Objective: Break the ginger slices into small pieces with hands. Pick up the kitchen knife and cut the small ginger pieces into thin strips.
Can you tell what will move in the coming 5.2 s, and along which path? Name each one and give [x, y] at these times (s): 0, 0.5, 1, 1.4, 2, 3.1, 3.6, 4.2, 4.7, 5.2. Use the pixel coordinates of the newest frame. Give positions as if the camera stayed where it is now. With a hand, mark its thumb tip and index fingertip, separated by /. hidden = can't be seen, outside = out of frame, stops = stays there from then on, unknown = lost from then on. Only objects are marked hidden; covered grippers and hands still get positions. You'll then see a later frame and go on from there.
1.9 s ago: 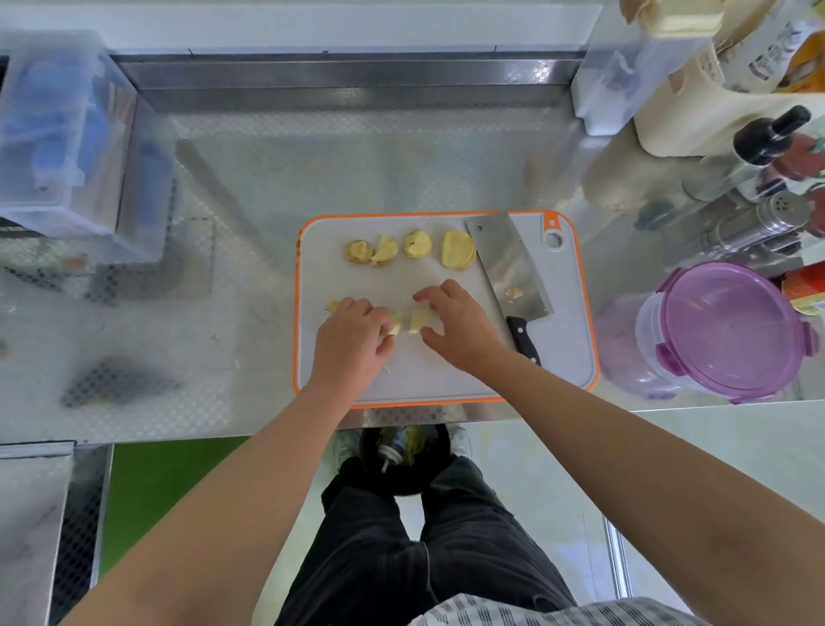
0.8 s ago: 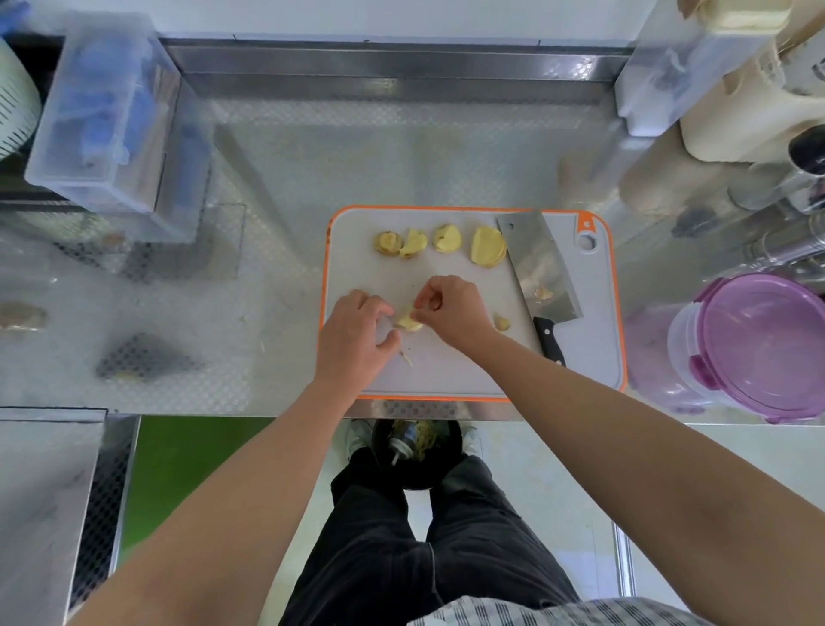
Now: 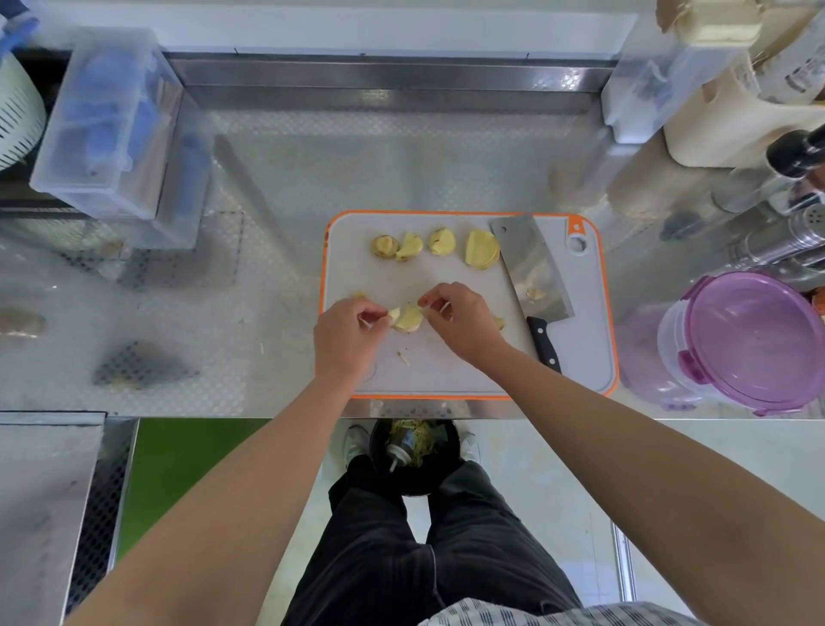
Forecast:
cleaver with black handle: [534, 279] [534, 279] [534, 279] [534, 279] [534, 279] [534, 279] [534, 279] [534, 279] [520, 265] [545, 262]
large stack of ginger slices: [482, 249] [482, 249] [482, 249] [482, 249] [482, 249] [482, 249] [482, 249] [482, 249] [482, 247] [486, 266]
bunch of small ginger pieces: [409, 318] [417, 319] [409, 323] [403, 314] [352, 266] [353, 253] stops
small ginger scrap: [360, 297] [360, 297] [366, 294] [366, 306] [359, 342] stops
left hand: [388, 317]/[385, 315] [410, 330]/[404, 323] [358, 322]/[358, 292] [361, 314]/[363, 309] [342, 294]/[338, 287] [371, 343]/[381, 320] [343, 350]/[350, 319] [349, 326]/[361, 303] [468, 274]/[478, 217] [482, 289]/[483, 251]
right hand: [431, 309]/[422, 305] [435, 317]/[426, 311] [412, 331]/[405, 310] [406, 321]/[404, 307] [360, 264]/[362, 255] [445, 353]/[457, 302] [375, 354]/[397, 301] [439, 310]/[440, 277] [514, 314]/[540, 303] [546, 317]/[559, 296]

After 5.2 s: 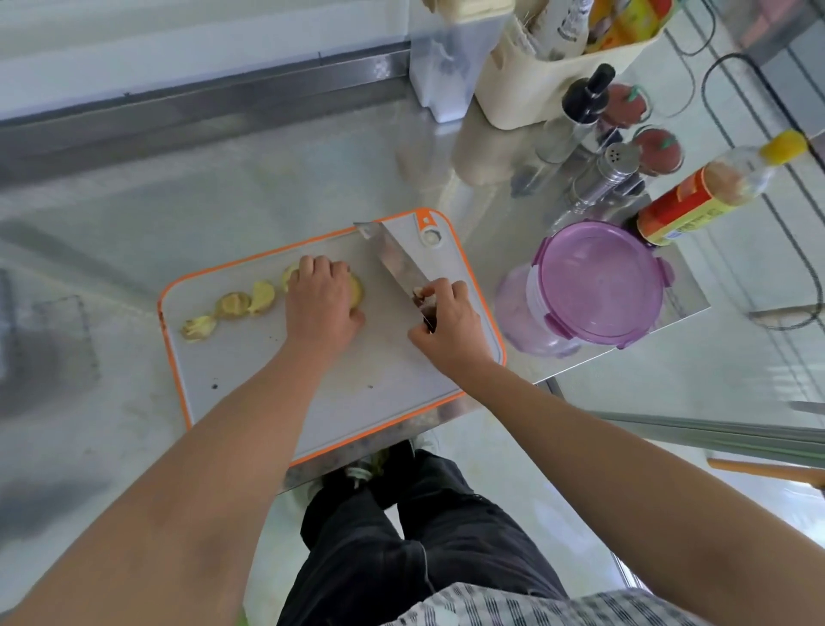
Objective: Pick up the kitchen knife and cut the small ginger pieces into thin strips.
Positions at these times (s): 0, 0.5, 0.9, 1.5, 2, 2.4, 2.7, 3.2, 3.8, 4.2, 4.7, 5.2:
cleaver with black handle: [405, 268] [381, 299] [376, 328] [381, 328] [369, 329] [372, 333] [368, 332] stops
large stack of ginger slices: [351, 290] [369, 356] [367, 358] [371, 361] stops
left hand: [355, 314]/[342, 276] [353, 390]/[364, 322] [366, 387]/[353, 357] [373, 388]/[370, 383] [370, 390]/[370, 385] [371, 385]/[369, 383] stops
right hand: [422, 326]/[427, 300] [412, 346]/[409, 324] [413, 373]/[407, 349] [410, 366]/[415, 362] [411, 361]/[410, 354] [419, 362]/[414, 353] [412, 364]/[416, 362] [406, 352]/[414, 355] [406, 353]/[415, 358] [404, 356]/[410, 359] [408, 351]/[419, 359] [410, 355]/[416, 362]

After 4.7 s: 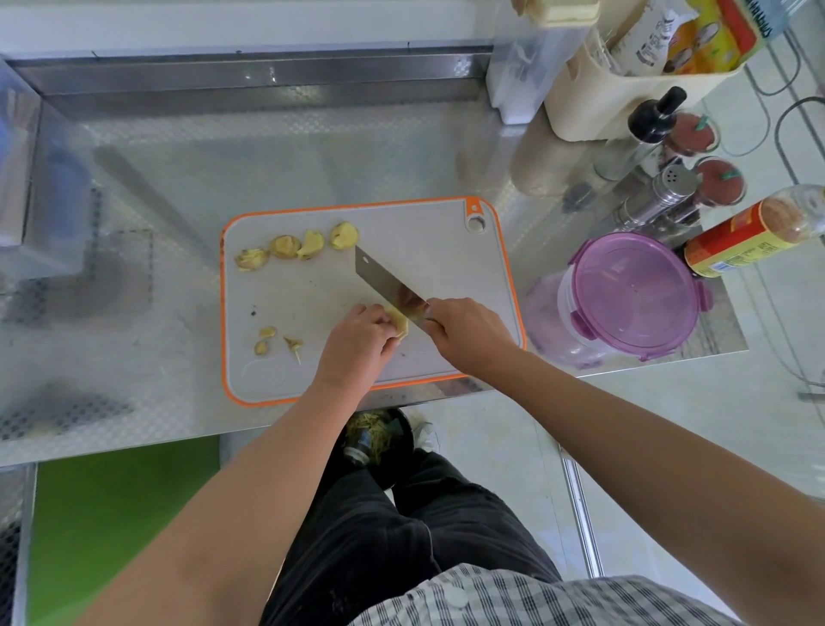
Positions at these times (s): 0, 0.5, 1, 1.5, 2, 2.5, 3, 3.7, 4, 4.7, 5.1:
right hand: [431, 316]/[439, 325] [431, 321]/[436, 329] [420, 314]/[429, 321] [422, 319]/[429, 327] [424, 315]/[429, 325] [425, 316]/[429, 326] [428, 318]/[432, 329] [422, 321]/[432, 333] [421, 324]/[422, 327] [422, 318]/[432, 328] [416, 324]/[425, 331]

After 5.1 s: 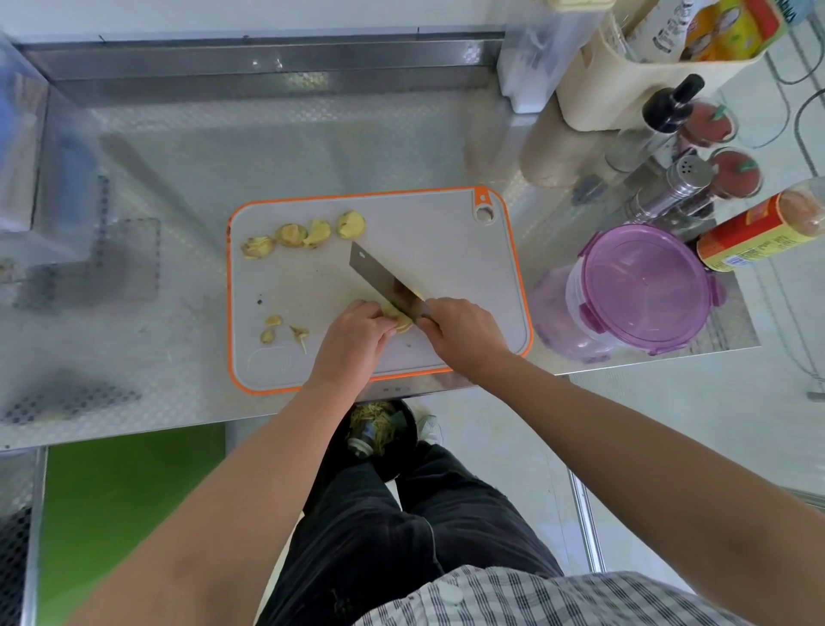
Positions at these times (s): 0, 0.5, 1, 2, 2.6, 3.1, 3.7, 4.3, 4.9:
cleaver with black handle: [389, 285] [386, 292] [389, 291] [383, 295] [385, 300] [385, 291] [378, 300] [382, 292] [384, 301]
large stack of ginger slices: [400, 316] [403, 312] [396, 318] [408, 299] [409, 300] [409, 299] [406, 302] stops
left hand: [384, 337]/[388, 333] [382, 335]/[388, 334] [378, 337]/[385, 334] [377, 337]/[382, 338] [374, 337]/[383, 336] [375, 337]/[382, 338] [375, 336]/[383, 336] [376, 321]/[371, 324] [381, 318]/[380, 320]

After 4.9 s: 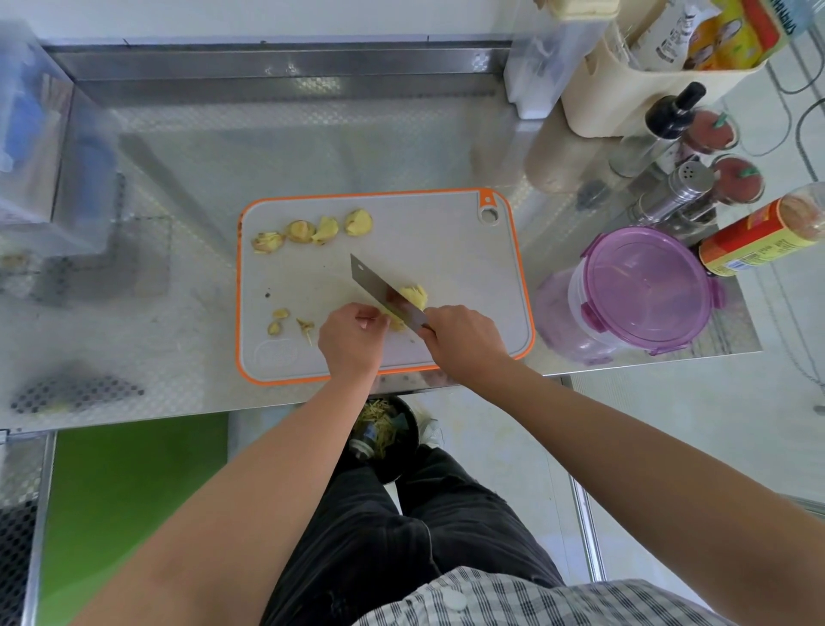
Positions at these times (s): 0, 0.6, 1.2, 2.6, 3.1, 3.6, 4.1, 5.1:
cleaver with black handle: [391, 297] [391, 296] [389, 295] [393, 289] [389, 284] [404, 294] [424, 274] [433, 239]
large stack of ginger slices: [409, 303] [410, 298] [413, 302] [415, 301] [415, 300] [425, 292] [451, 279] [465, 278]
round stack of ginger slices: [358, 223] [358, 223] [358, 223] [358, 223] [358, 223] [358, 223] [358, 223] [382, 278]
left hand: [387, 314]/[385, 316] [389, 323]/[385, 319] [390, 324]/[386, 319] [387, 322]/[386, 315] [388, 318]/[388, 314] [364, 313]/[374, 315] [368, 302]/[372, 303] [359, 240]/[363, 217]
right hand: [424, 320]/[433, 330] [420, 322]/[431, 334] [426, 332]/[429, 344] [415, 324]/[429, 336] [412, 318]/[423, 334] [429, 324]/[441, 335] [446, 311]/[459, 326] [444, 269]/[462, 282]

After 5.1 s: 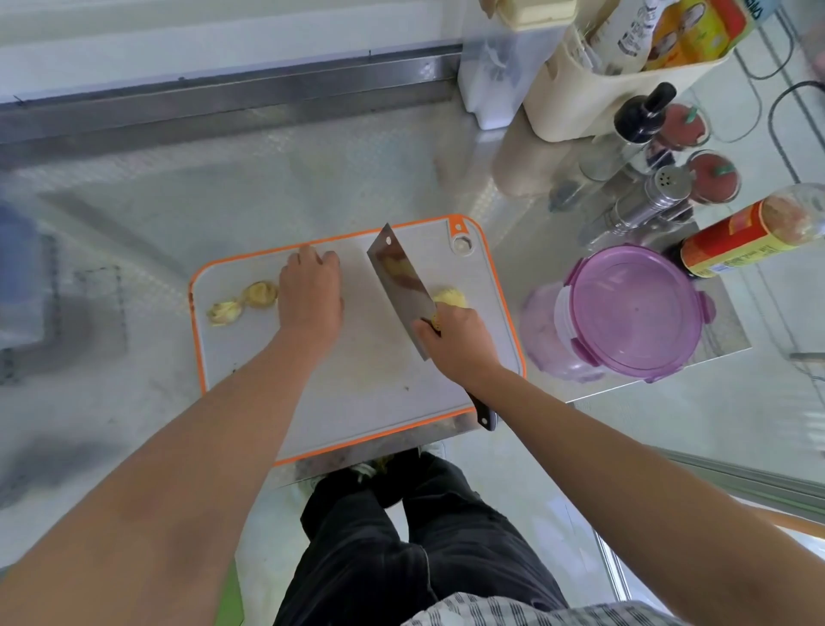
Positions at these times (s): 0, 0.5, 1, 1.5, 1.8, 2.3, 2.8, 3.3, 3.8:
cleaver with black handle: [406, 290] [397, 318] [380, 337] [377, 338] [369, 335] [371, 334] [367, 332] [368, 335] [362, 328]
round stack of ginger slices: [357, 338] [374, 366] [373, 373] stops
left hand: [326, 293]/[326, 266] [346, 380]/[374, 336] [365, 394]/[367, 365] [364, 398]/[367, 386] stops
right hand: [423, 319]/[444, 335] [420, 350]/[439, 364] [407, 366]/[423, 378] [409, 370]/[417, 382] [400, 369]/[408, 372] [401, 367]/[414, 377] [398, 368]/[412, 380] [399, 366]/[409, 372] [391, 364]/[408, 374]

